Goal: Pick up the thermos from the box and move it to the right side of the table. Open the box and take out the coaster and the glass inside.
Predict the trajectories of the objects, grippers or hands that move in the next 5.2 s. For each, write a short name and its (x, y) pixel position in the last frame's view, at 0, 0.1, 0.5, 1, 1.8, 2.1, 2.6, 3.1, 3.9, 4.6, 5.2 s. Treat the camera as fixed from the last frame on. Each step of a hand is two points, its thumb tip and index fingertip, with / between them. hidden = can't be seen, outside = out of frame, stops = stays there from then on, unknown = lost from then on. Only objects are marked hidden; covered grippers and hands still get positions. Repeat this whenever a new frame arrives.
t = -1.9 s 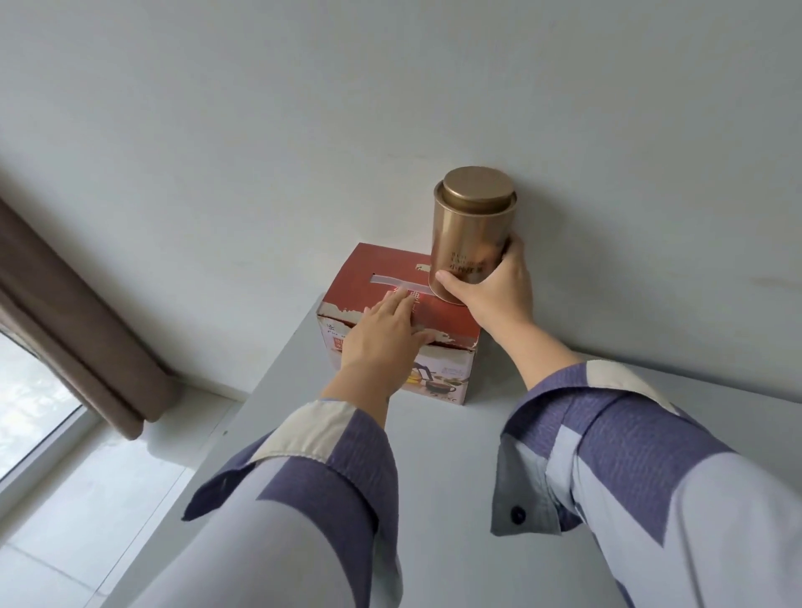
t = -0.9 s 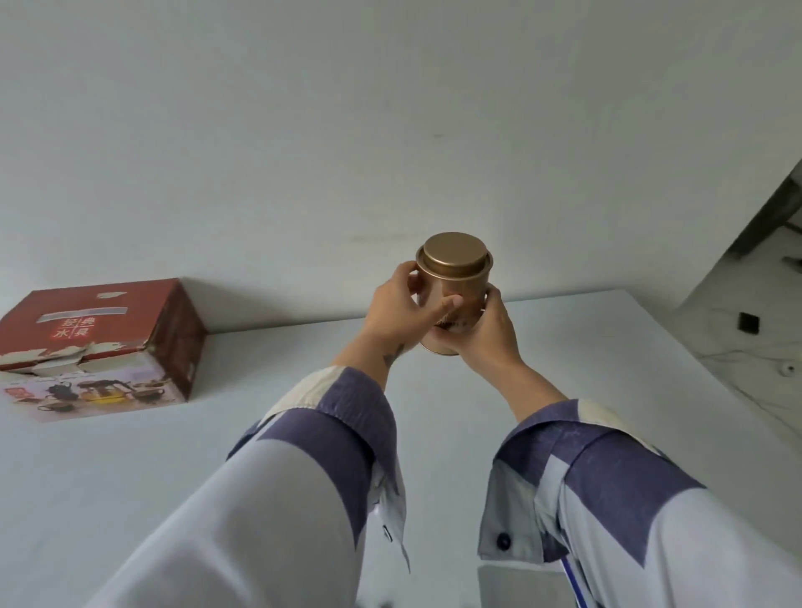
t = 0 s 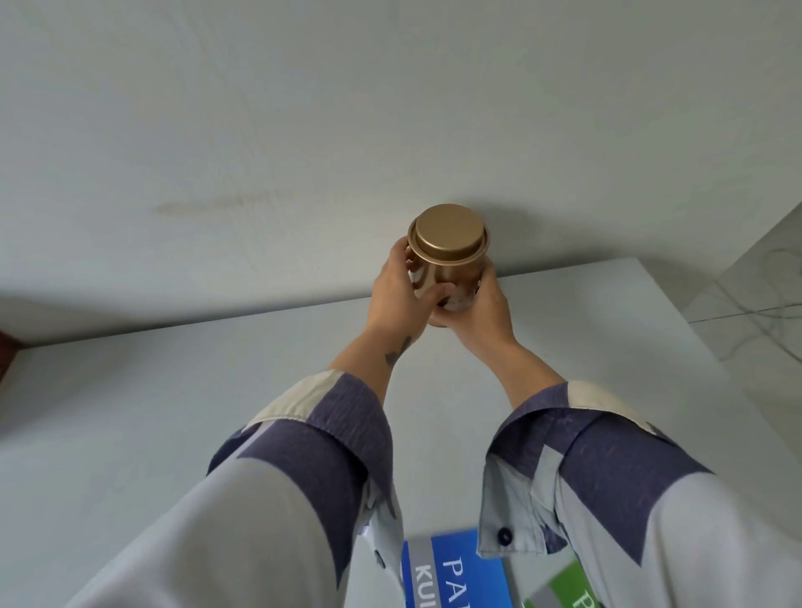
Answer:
red cardboard tea set box: (6, 353) (6, 353) (6, 353) (6, 353) (6, 353) (5, 352) outside outside outside outside outside
left hand: (448, 290)/(418, 240) (448, 287)/(417, 237) (407, 290)/(367, 240) outside outside outside outside outside outside outside outside
right hand: (417, 307)/(457, 258) (414, 303)/(459, 252) (442, 327)/(501, 275) (71, 433)/(160, 328) outside outside outside outside outside outside outside

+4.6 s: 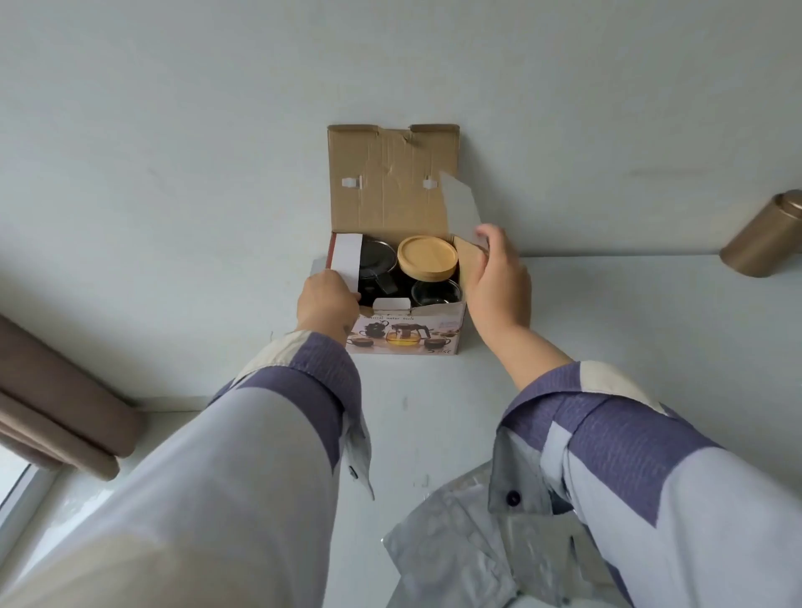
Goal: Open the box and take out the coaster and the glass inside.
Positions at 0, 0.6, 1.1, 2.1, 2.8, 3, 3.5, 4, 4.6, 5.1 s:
light round wooden coaster: (427, 257) (427, 257) (427, 257) (421, 253) (574, 249) (650, 266) (678, 262) (664, 256) stops
left hand: (355, 294)/(341, 295) (348, 290)/(326, 279) (297, 296)/(297, 269) (397, 305)/(319, 260) (503, 276)/(486, 237) (608, 317)/(576, 279) (659, 358)/(613, 290) (654, 357)/(610, 291) (647, 341)/(604, 285) (456, 257)/(456, 225)
right hand: (488, 251)/(481, 226) (472, 314)/(470, 312) (466, 292)/(462, 259) (397, 269)/(428, 245) (552, 254)/(580, 233) (630, 272)/(656, 252) (659, 272)/(683, 255) (646, 267)/(663, 252) (658, 279)/(663, 262) (522, 259)/(512, 247)

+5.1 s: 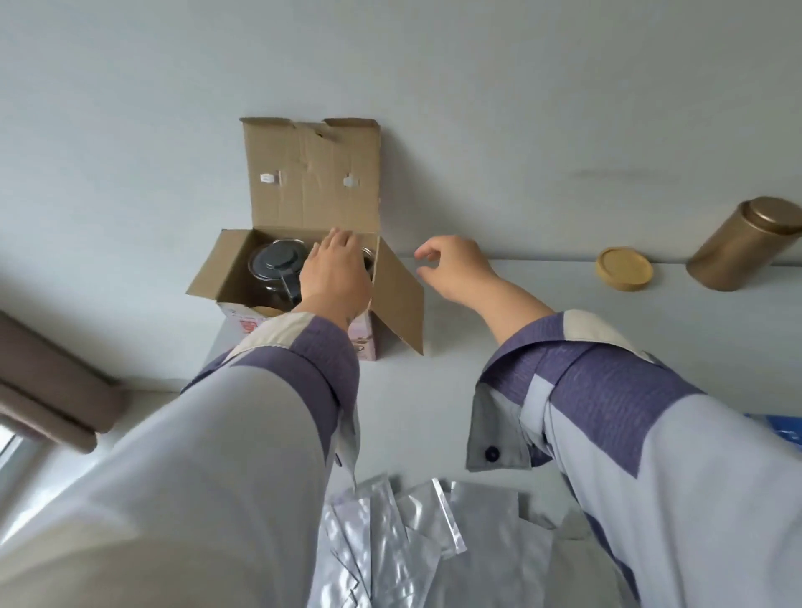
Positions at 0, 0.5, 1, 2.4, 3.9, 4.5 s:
striped round wooden coaster: hidden hidden hidden (366, 256) (532, 264) (531, 263)
left hand: (350, 262)/(357, 228) (229, 300)/(216, 270) (225, 313)/(234, 280) (338, 241)/(341, 226) (485, 330)/(457, 286) (484, 330)/(456, 288)
right hand: (420, 266)/(416, 253) (258, 297)/(250, 288) (250, 304)/(246, 311) (330, 246)/(362, 254) (514, 286)/(549, 257) (536, 288)/(539, 258)

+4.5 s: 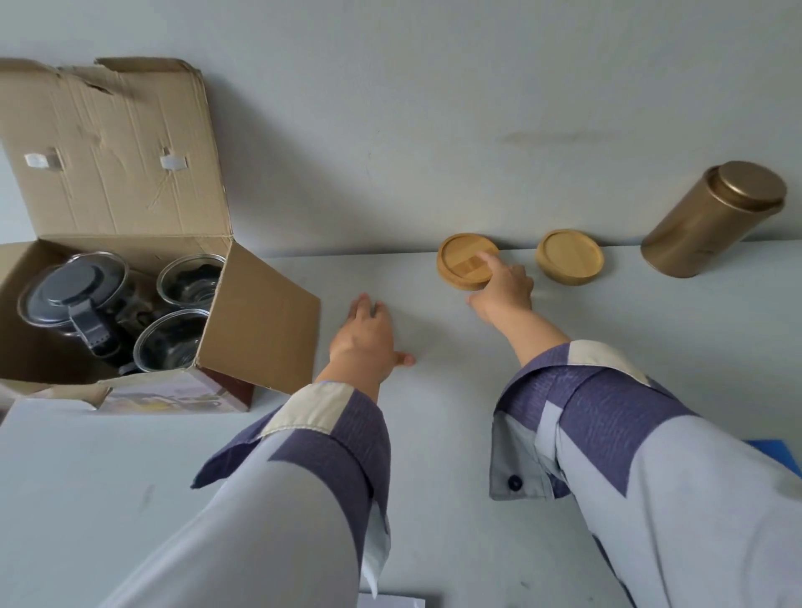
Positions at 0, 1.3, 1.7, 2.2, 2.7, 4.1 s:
glass cup with black holder: (172, 342) (184, 332) (153, 291) (301, 307) (510, 385) (502, 360)
left hand: (410, 354)/(376, 298) (91, 358)/(50, 280) (91, 365)/(50, 284) (143, 311)/(139, 238) (428, 450)/(399, 366) (184, 333)/(214, 288)
right hand: (475, 292)/(479, 253) (167, 350)/(208, 314) (67, 297)/(194, 257) (257, 304)/(298, 288) (467, 393)/(529, 365) (268, 334)/(267, 297)

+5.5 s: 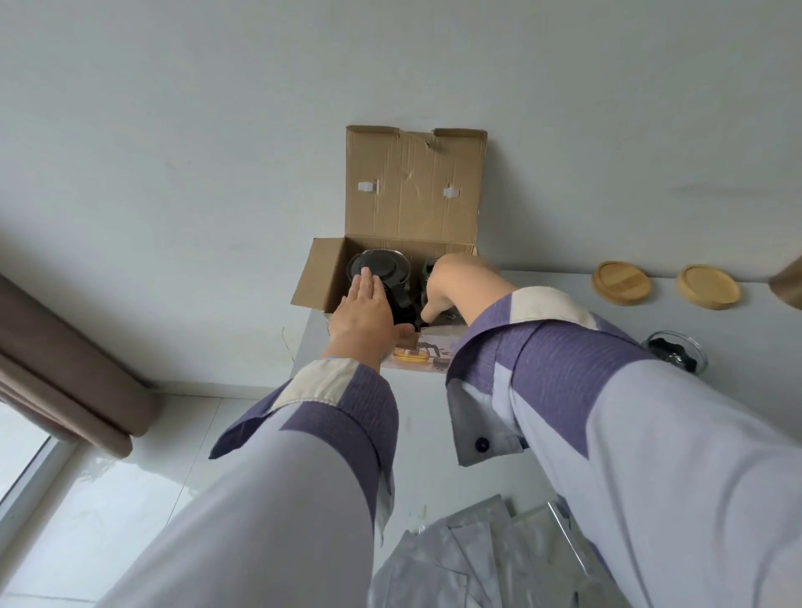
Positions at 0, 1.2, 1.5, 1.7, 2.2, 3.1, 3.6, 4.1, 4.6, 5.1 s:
glass cup with black holder: hidden (545, 300) (662, 362) (706, 402) (704, 428) (709, 421) stops
glass cup with black holder: (451, 280) (451, 280) (451, 280) (451, 280) (451, 280) (451, 280) (451, 280) (443, 278) (455, 248) (566, 280)
left hand: (409, 322)/(371, 268) (426, 304)/(418, 256) (571, 360)/(564, 309) (618, 443)/(587, 377) (612, 476)/(577, 398) (526, 342)/(537, 308) (407, 289)/(386, 248) (403, 285)/(378, 250) (401, 288)/(377, 251) (485, 287)/(481, 256)
right hand: (423, 317)/(449, 300) (517, 296)/(537, 280) (631, 353)/(666, 338) (676, 401)/(712, 387) (672, 429)/(719, 413) (611, 335)/(627, 296) (444, 287)/(456, 257) (426, 293)/(454, 261) (434, 261)/(476, 221) (544, 285)/(589, 255)

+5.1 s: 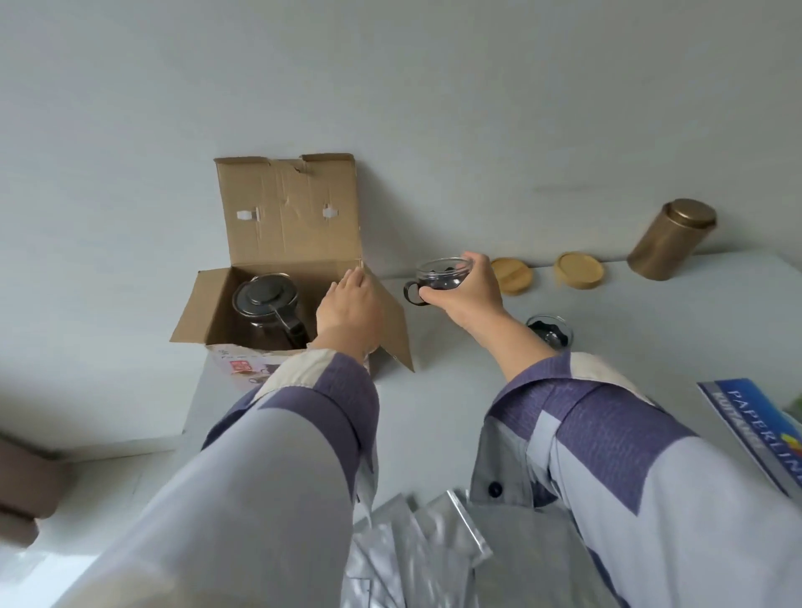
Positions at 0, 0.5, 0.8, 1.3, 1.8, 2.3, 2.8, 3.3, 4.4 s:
glass cup with black holder: (442, 280) (613, 316) (622, 333) stops
glass cup with black holder: (347, 312) (347, 312) (347, 312) (347, 312) (347, 312) (347, 312) (343, 315) (339, 318) (347, 273)
left hand: (368, 296)/(365, 267) (518, 397)/(503, 348) (532, 417)/(501, 356) (526, 415)/(502, 355) (507, 389)/(499, 362) (355, 301)/(347, 277) (289, 306)/(278, 283) (284, 304)/(272, 281) (283, 307)/(270, 285)
right hand: (420, 287)/(458, 255) (596, 325)/(631, 298) (607, 344)/(638, 315) (607, 352)/(649, 314) (647, 359)/(653, 320) (425, 296)/(416, 285) (345, 312)/(344, 289) (340, 312)/(343, 289) (326, 299)/(358, 252)

